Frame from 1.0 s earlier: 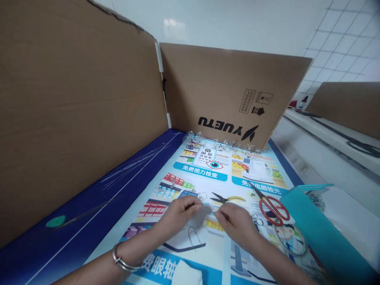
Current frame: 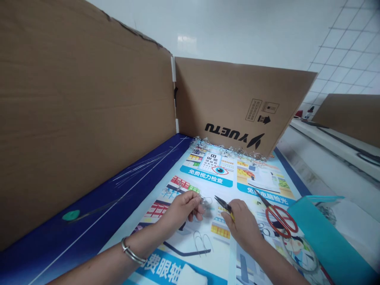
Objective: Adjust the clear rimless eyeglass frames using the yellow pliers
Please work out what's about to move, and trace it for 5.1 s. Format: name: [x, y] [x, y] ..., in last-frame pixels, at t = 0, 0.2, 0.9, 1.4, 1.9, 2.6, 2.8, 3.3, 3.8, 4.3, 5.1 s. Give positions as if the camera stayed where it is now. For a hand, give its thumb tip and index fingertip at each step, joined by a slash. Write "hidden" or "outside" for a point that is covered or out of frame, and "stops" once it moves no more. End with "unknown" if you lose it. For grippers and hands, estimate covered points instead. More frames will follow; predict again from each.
yellow-handled pliers: [229, 209] [223, 213] [219, 219] [220, 219] [219, 222] [220, 228] [221, 221] [223, 213] [215, 223] stops
thin clear eyeglass frame piece: [204, 203] [203, 204] [203, 209] [203, 209] [203, 210] [203, 218] [203, 211] [201, 205] [202, 212] stops
left hand: [202, 197]/[201, 205] [202, 197]/[200, 206] [203, 200]/[201, 213] [203, 202]/[202, 215] [206, 203]/[202, 214] [206, 210]/[204, 217] [205, 203]/[204, 211] [201, 202]/[200, 210] [203, 207]/[200, 214] stops
right hand: [225, 213]/[228, 211] [221, 217]/[224, 211] [220, 222]/[220, 211] [224, 219]/[220, 212] [220, 225]/[220, 217] [218, 231]/[227, 238] [218, 225]/[223, 230] [221, 219]/[220, 213] [218, 226]/[216, 214] stops

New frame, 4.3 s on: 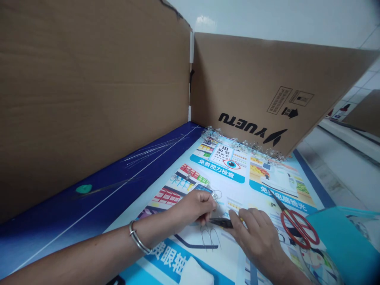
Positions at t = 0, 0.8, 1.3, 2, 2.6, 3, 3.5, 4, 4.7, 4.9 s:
yellow-handled pliers: [229, 223] [228, 224] [226, 225] [227, 230] [246, 208] [255, 208] [254, 208] [246, 207] [237, 227] [237, 229]
thin clear eyeglass frame piece: [215, 209] [215, 209] [215, 209] [218, 216] [232, 216] [243, 223] hidden hidden hidden hidden
thin clear eyeglass frame piece: [206, 237] [206, 237] [206, 237] hidden hidden hidden hidden hidden [225, 227] [225, 226]
left hand: [219, 204]/[214, 211] [220, 204]/[213, 213] [216, 201]/[214, 211] [215, 212]/[218, 216] [226, 212]/[226, 217] [237, 219]/[239, 220] [223, 241]/[225, 241] [215, 235]/[219, 239] [224, 223]/[230, 227] [223, 220]/[228, 225]
right hand: [231, 227]/[230, 214] [230, 228]/[229, 215] [225, 230]/[228, 219] [224, 235]/[227, 228] [244, 211]/[241, 207] [252, 209]/[248, 209] [253, 211]/[248, 211] [245, 211]/[241, 209] [231, 231]/[233, 236] [231, 232]/[232, 236]

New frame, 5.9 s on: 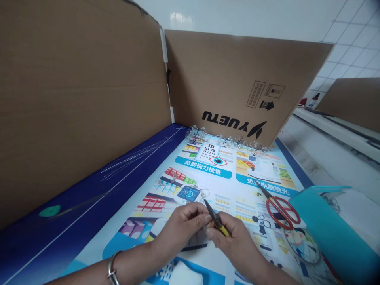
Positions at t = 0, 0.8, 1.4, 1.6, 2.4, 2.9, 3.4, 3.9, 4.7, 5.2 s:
yellow-handled pliers: [217, 222] [222, 208] [218, 215] [217, 216] [217, 216] [216, 218] [218, 218] [218, 217] [212, 221] [209, 223]
thin clear eyeglass frame piece: [209, 223] [200, 202] [198, 206] [198, 207] [198, 207] [199, 206] [202, 206] [199, 203] [199, 212] [199, 213]
left hand: [212, 215]/[209, 221] [200, 196]/[199, 204] [198, 196]/[196, 206] [199, 197]/[196, 206] [199, 198]/[195, 206] [197, 199]/[197, 207] [198, 201]/[201, 210] [196, 199]/[197, 208] [203, 205]/[199, 214] [202, 204]/[198, 215]
right hand: [210, 229]/[214, 234] [226, 211]/[222, 203] [226, 213]/[220, 206] [226, 213]/[219, 206] [224, 214]/[219, 208] [220, 221]/[221, 221] [218, 221]/[221, 221] [218, 219]/[220, 217] [220, 218]/[215, 211] [219, 220]/[213, 213]

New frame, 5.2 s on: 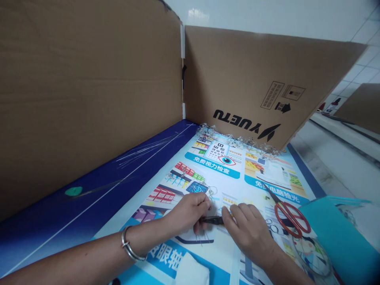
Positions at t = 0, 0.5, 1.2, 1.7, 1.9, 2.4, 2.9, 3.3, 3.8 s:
yellow-handled pliers: [220, 221] [219, 220] [219, 221] [219, 224] [222, 226] [225, 226] [227, 222] [225, 219] [226, 217]
thin clear eyeglass frame piece: [210, 210] [209, 209] [209, 209] [211, 212] [213, 214] [216, 216] [218, 212] [214, 210] [217, 207]
left hand: [213, 202]/[208, 211] [212, 201]/[208, 212] [211, 200]/[206, 211] [210, 205]/[210, 210] [209, 209]/[211, 213] [212, 212]/[214, 214] [214, 210]/[217, 209] [213, 206]/[215, 207] [213, 204]/[217, 204]
right hand: [230, 219]/[223, 211] [229, 219]/[223, 210] [227, 221]/[223, 214] [222, 229]/[223, 224] [222, 231]/[223, 227] [225, 232]/[227, 228] [227, 226]/[227, 222] [222, 224]/[222, 217] [223, 222]/[223, 215]

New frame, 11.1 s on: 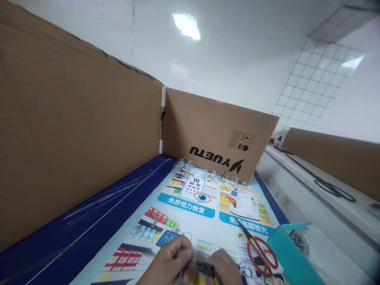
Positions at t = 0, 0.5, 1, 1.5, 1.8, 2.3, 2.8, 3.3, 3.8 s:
yellow-handled pliers: hidden [209, 262] [209, 257] [204, 261] [203, 262] [203, 263] [202, 264] [203, 271] [205, 267]
thin clear eyeglass frame piece: [191, 249] [189, 244] [186, 243] [186, 244] [186, 245] [186, 246] [185, 246] [189, 254] [189, 252]
left hand: [196, 247]/[191, 259] [191, 238]/[187, 251] [187, 232]/[185, 246] [188, 235]/[185, 249] [190, 237]/[184, 250] [190, 239]/[184, 253] [190, 239]/[184, 252] [190, 249]/[187, 259] [189, 246]/[188, 256]

